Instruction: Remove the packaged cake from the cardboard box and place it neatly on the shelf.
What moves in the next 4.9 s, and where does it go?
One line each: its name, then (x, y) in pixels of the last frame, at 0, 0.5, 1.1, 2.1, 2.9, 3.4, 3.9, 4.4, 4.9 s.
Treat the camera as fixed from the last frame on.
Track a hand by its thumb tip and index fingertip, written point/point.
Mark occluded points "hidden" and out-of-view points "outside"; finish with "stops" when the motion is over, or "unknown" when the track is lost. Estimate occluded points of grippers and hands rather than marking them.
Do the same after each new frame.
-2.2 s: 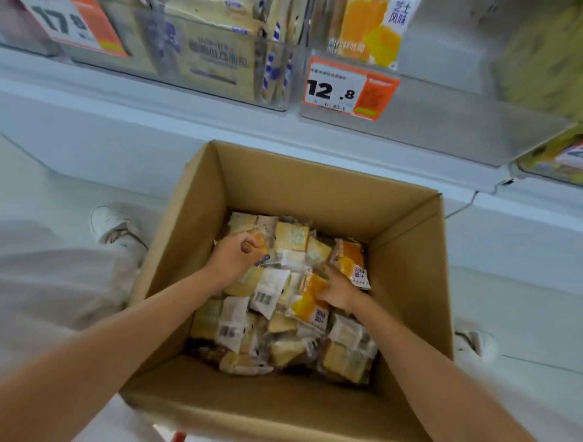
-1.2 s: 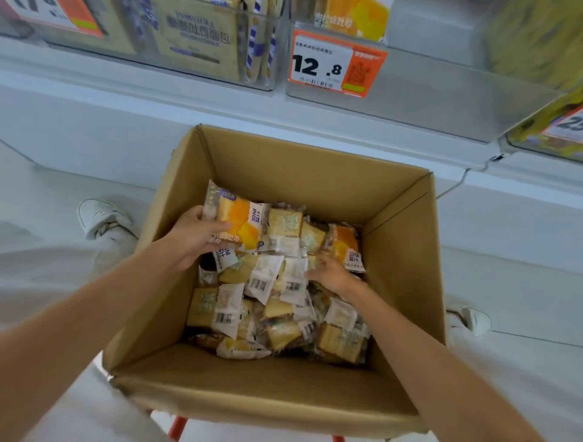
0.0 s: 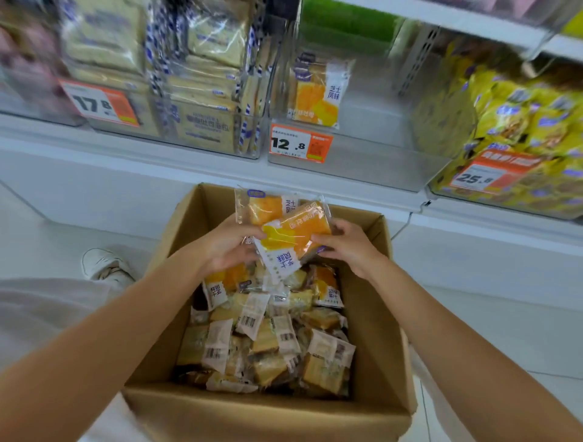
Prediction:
orange and white cake packet: (267, 207) (258, 173) (329, 60) (303, 80) (312, 85) (312, 85) hidden hidden hidden
orange and white cake packet: (293, 237) (296, 199) (344, 99) (304, 112) (317, 109) stops
orange and white cake packet: (244, 313) (244, 313) (244, 313) (244, 313) (244, 313) (244, 313) (255, 304) (253, 282) (264, 268)
left hand: (270, 241)/(277, 220) (273, 187)/(276, 186) (320, 90)/(292, 82) (280, 74)/(279, 60) (282, 83)/(275, 77) (245, 243)/(240, 240) (259, 292)/(247, 269) (238, 269)/(251, 277) (250, 261)/(227, 259)
right hand: (310, 239)/(314, 227) (312, 196)/(346, 166) (348, 99)/(350, 86) (308, 131)/(314, 76) (312, 101)/(316, 83) (289, 282)/(292, 272) (254, 281)/(259, 287) (276, 282)/(282, 270) (275, 265)/(273, 262)

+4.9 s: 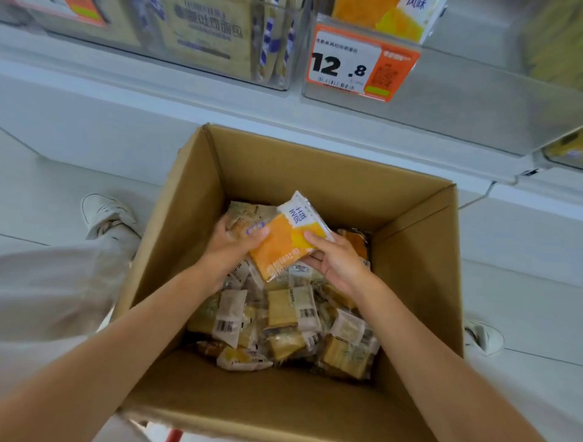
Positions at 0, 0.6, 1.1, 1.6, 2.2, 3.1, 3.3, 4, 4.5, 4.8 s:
orange and white cake packet: (287, 237) (246, 227) (302, 276) (311, 236) outside outside outside outside outside outside
orange and white cake packet: (292, 231) (291, 231) (329, 235) (357, 173) outside (389, 40) (389, 31) (367, 32) (393, 14) (393, 14)
left hand: (270, 231)/(243, 221) (239, 234)/(228, 227) (318, 227)/(309, 239) (310, 161)/(330, 187) outside outside outside outside outside (287, 183)/(282, 185)
right hand: (301, 236)/(298, 230) (300, 248)/(297, 232) (310, 197)/(325, 210) (379, 173)/(389, 163) outside (396, 69)/outside (392, 47)/outside (359, 53)/outside (407, 7)/outside (335, 215)/(330, 212)

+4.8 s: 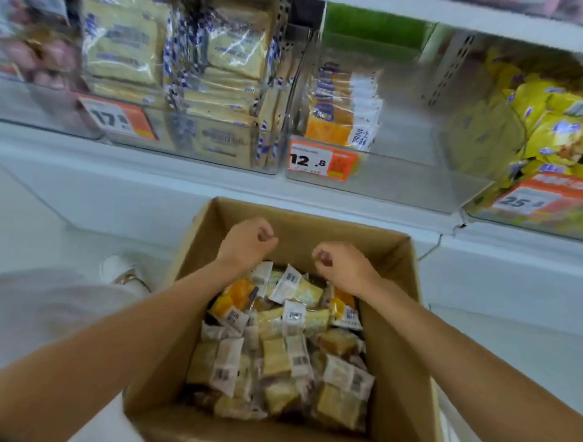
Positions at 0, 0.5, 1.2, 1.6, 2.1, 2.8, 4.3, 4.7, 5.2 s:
orange and white cake packet: (234, 303) (236, 304) (239, 300) (249, 296) (266, 266) (317, 160) (339, 125) stops
orange and white cake packet: (303, 319) (303, 319) (303, 319) (304, 291) (290, 257) (352, 183) (339, 137) stops
left hand: (277, 238)/(273, 239) (227, 295)/(224, 288) (242, 295)/(244, 288) (240, 288)/(240, 274) (279, 244)/(284, 257) (357, 176)/(340, 162) (309, 128)/(309, 122) (314, 137)/(317, 136) (252, 289)/(253, 288)
right hand: (317, 263)/(313, 261) (252, 290)/(262, 283) (312, 316)/(312, 295) (309, 300)/(323, 301) (298, 256)/(291, 261) (346, 184)/(376, 153) (369, 151)/(372, 124) (371, 146)/(363, 135) (317, 305)/(313, 294)

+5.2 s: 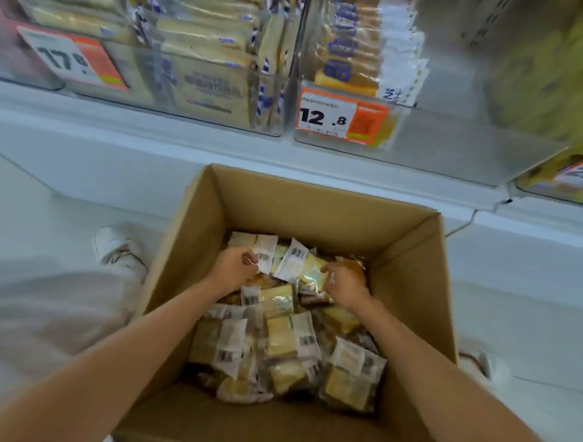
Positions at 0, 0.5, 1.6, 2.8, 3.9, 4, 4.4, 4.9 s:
orange and white cake packet: (302, 267) (304, 270) (280, 270) (270, 261) (393, 44) (391, 59) (392, 100) (370, 114)
orange and white cake packet: hidden hidden hidden (298, 252) (549, 30) (530, 49) (514, 59) (482, 78)
left hand: (255, 269)/(256, 268) (283, 273)/(273, 239) (262, 249)/(238, 213) (284, 238)/(298, 244) (404, 10)/outside (395, 36)/(404, 17) (367, 85)/(395, 60) (394, 121)/(415, 58)
right hand: (327, 284)/(322, 271) (318, 262)/(320, 268) (294, 265)/(290, 256) (316, 228)/(301, 243) (549, 49)/outside (533, 60)/(571, 51) (518, 62)/(555, 51) (487, 83)/(511, 65)

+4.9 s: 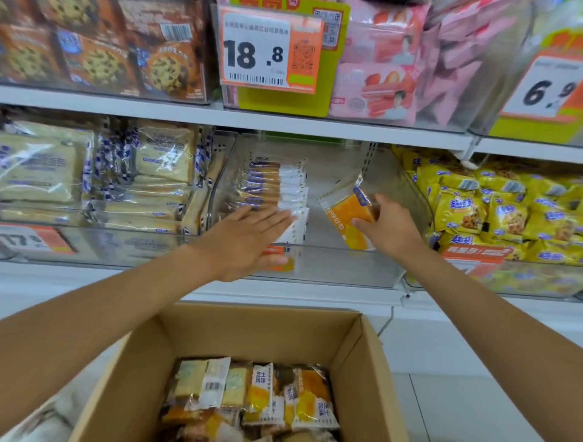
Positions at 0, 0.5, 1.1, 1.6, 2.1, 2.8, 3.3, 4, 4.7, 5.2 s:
orange and white cake packet: (351, 214) (347, 204) (331, 183) stops
orange and white cake packet: (217, 430) (217, 430) (217, 430) (217, 430) (217, 430) (217, 430) (213, 427) (196, 407) (203, 375) (251, 348)
orange and white cake packet: hidden hidden hidden hidden (310, 396) (310, 396) (310, 396) (310, 395) (254, 391) (260, 374)
left hand: (285, 259)/(293, 214) (312, 217)/(310, 184) (297, 202)/(293, 180) (297, 202)/(292, 182) (276, 212)/(269, 210) (186, 395)/(185, 400) (196, 404)/(199, 403) (191, 405)/(186, 400) (201, 380)/(197, 372) (267, 365)/(265, 362)
right hand: (352, 219)/(365, 206) (352, 211)/(365, 205) (333, 190)/(339, 172) (332, 190)/(338, 170) (311, 227)/(310, 226) (252, 383)/(272, 375) (260, 389)/(272, 382) (286, 415)/(297, 377) (262, 397)/(260, 378) (257, 396)/(254, 335)

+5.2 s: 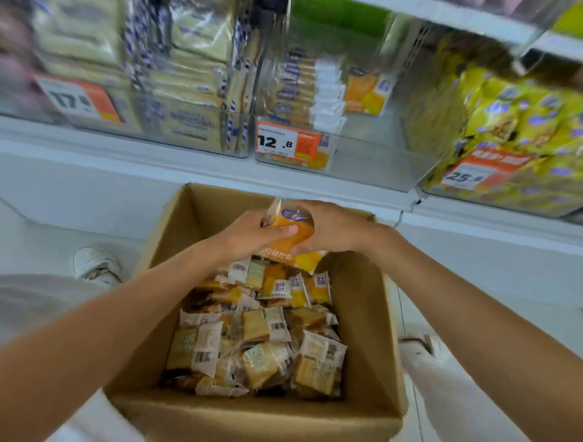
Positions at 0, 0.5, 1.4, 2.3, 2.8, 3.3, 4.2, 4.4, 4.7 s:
orange and white cake packet: (281, 228) (389, 77) (361, 95) (354, 94) (365, 98) (365, 98) hidden hidden hidden
orange and white cake packet: (293, 239) (398, 89) (358, 112) (354, 113) (365, 111) (365, 111) hidden hidden hidden
orange and white cake packet: (276, 283) (276, 283) (276, 283) (276, 283) (276, 283) (276, 283) (258, 283) (224, 278) (231, 280)
orange and white cake packet: (298, 292) (298, 292) (298, 292) (298, 292) (298, 292) (298, 292) (298, 292) (284, 295) (288, 299)
left hand: (301, 230)/(298, 230) (321, 96)/(325, 73) (323, 94)/(313, 74) (322, 94)/(312, 76) (310, 120)/(311, 111) (228, 270)/(226, 265) (252, 276)/(241, 272) (229, 274)/(223, 271) (232, 275)/(228, 270)
right hand: (290, 254)/(286, 215) (394, 111)/(415, 82) (354, 122)/(372, 75) (350, 113)/(353, 75) (346, 127)/(345, 124) (290, 285)/(298, 278) (286, 267)/(284, 262) (291, 287)/(286, 275) (288, 293)/(287, 290)

